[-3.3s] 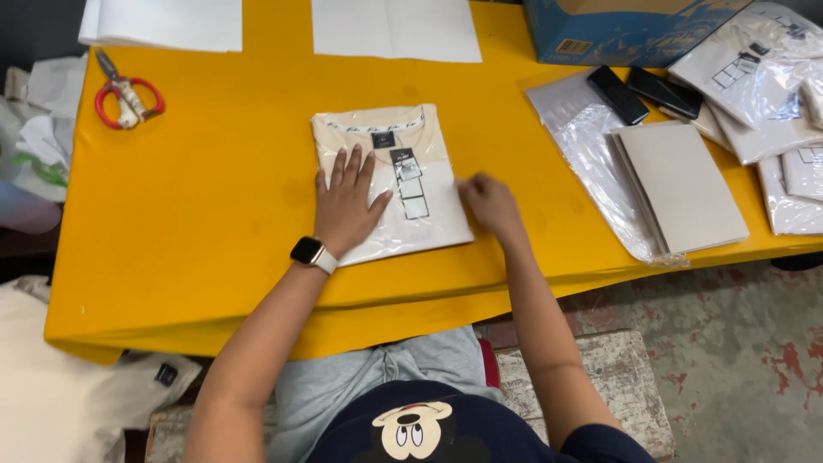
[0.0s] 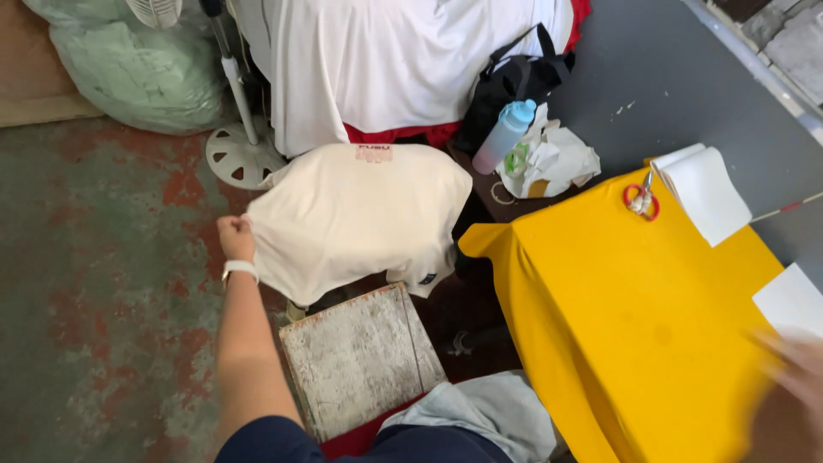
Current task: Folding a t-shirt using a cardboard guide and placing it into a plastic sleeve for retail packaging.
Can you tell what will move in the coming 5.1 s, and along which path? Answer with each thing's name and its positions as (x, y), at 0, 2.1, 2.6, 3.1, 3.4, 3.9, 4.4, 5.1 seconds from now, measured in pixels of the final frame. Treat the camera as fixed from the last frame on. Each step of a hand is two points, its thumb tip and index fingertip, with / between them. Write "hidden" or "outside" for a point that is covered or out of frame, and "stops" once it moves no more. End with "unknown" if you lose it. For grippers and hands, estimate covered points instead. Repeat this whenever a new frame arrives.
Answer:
cream t-shirt with hang tags: (358, 212) (374, 128) outside outside (744, 377) (695, 366) (742, 410) (745, 388)
right hand: (708, 346)/(696, 321) (515, 223)/(502, 220) outside outside outside outside outside (605, 257)/(597, 249)

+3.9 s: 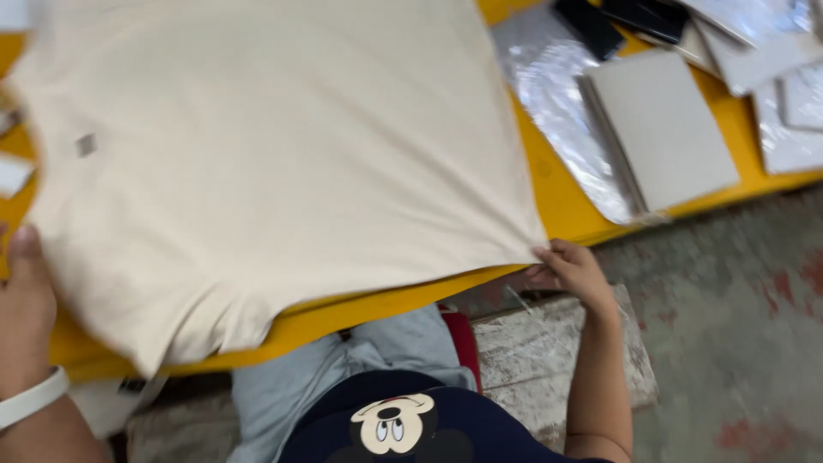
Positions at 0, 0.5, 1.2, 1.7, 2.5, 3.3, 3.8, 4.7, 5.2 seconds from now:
cream t-shirt with hang tags: (283, 161) (333, 161) (284, 193) (313, 165) (294, 163) (300, 162) (298, 163) (273, 181) (268, 180)
left hand: (47, 232)/(32, 228) (184, 366)/(158, 373) (153, 348)/(122, 367) (37, 334)/(25, 329) (135, 316)/(132, 297) (135, 314)/(134, 304) (134, 316)/(133, 305) (142, 354)/(128, 363) (120, 345)/(117, 311)
right hand: (538, 252)/(536, 257) (604, 232)/(607, 231) (61, 264)/(40, 275) (120, 236)/(123, 228) (74, 208)/(76, 213) (98, 213)/(101, 211) (89, 212)/(91, 213) (60, 292)/(52, 288) (223, 385)/(220, 389)

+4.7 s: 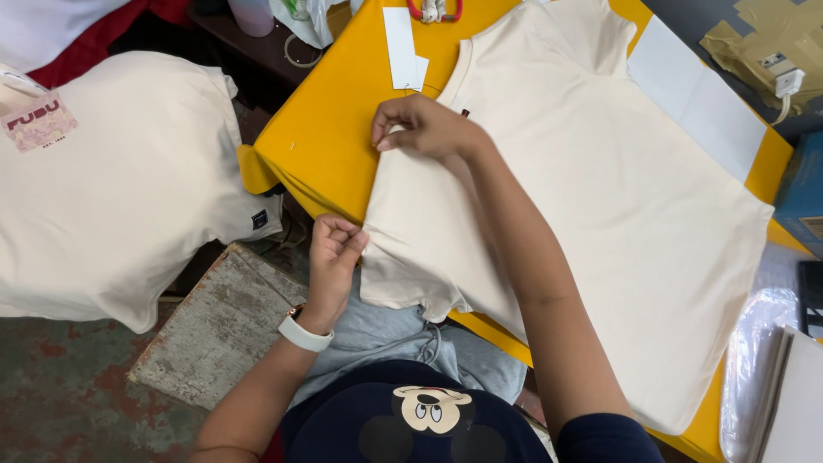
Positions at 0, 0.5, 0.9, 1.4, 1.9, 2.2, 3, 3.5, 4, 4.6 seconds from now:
cream t-shirt with hang tags: (572, 212) (572, 210) (576, 216) (579, 222) (583, 208) (587, 208) (610, 187) (567, 204) (562, 191) (559, 184)
red-handled scissors: (435, 8) (435, 8) (435, 8) outside (409, 2) (414, 33) outside outside stops
left hand: (360, 231)/(346, 227) (390, 226)/(408, 201) (394, 194)/(381, 160) outside (393, 22)/(385, 3) (391, 43)/(393, 24) (404, 2)/outside (475, 21)/(460, 14) (459, 36)/(470, 16) outside
right hand: (376, 150)/(373, 143) (436, 320)/(420, 316) (452, 349)/(441, 346) (463, 62)/(467, 54) (472, 44)/(472, 45) (470, 40)/(473, 42) (442, 88)/(415, 96) (521, 8)/outside outside outside

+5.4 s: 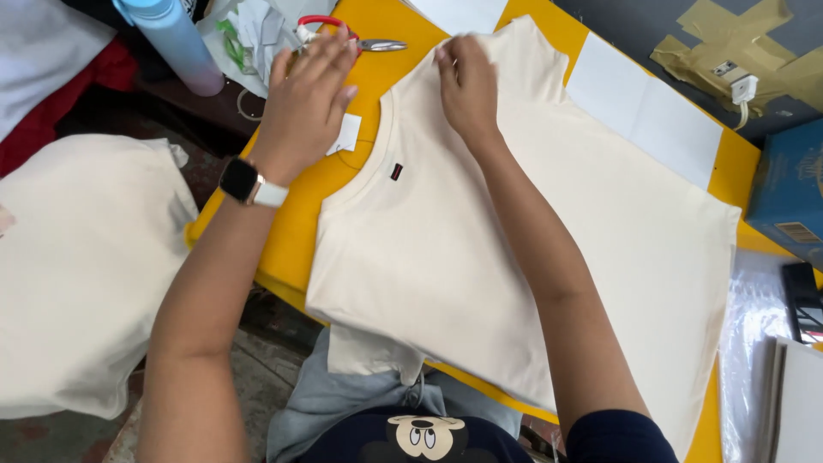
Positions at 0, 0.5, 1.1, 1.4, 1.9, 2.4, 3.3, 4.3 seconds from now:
cream t-shirt with hang tags: (527, 238) (526, 249) (528, 263) (524, 273) (523, 263) (530, 244) (534, 242) (527, 254)
red-handled scissors: (350, 42) (350, 42) (350, 42) (350, 42) (350, 42) (355, 46) (350, 156) (350, 60)
left hand: (356, 94)/(358, 67) (318, 229)/(307, 214) (323, 285)/(317, 256) (313, 286)/(311, 258) (322, 192)/(321, 193) (332, 36)/(325, 37) (320, 148)/(328, 139) (406, 82)/(405, 69)
right hand: (440, 55)/(444, 62) (396, 97)/(396, 99) (357, 191)/(342, 188) (363, 159)/(364, 156) (414, 212)/(408, 202) (422, 169)/(407, 171) (419, 169)/(408, 166) (606, 385)/(604, 367)

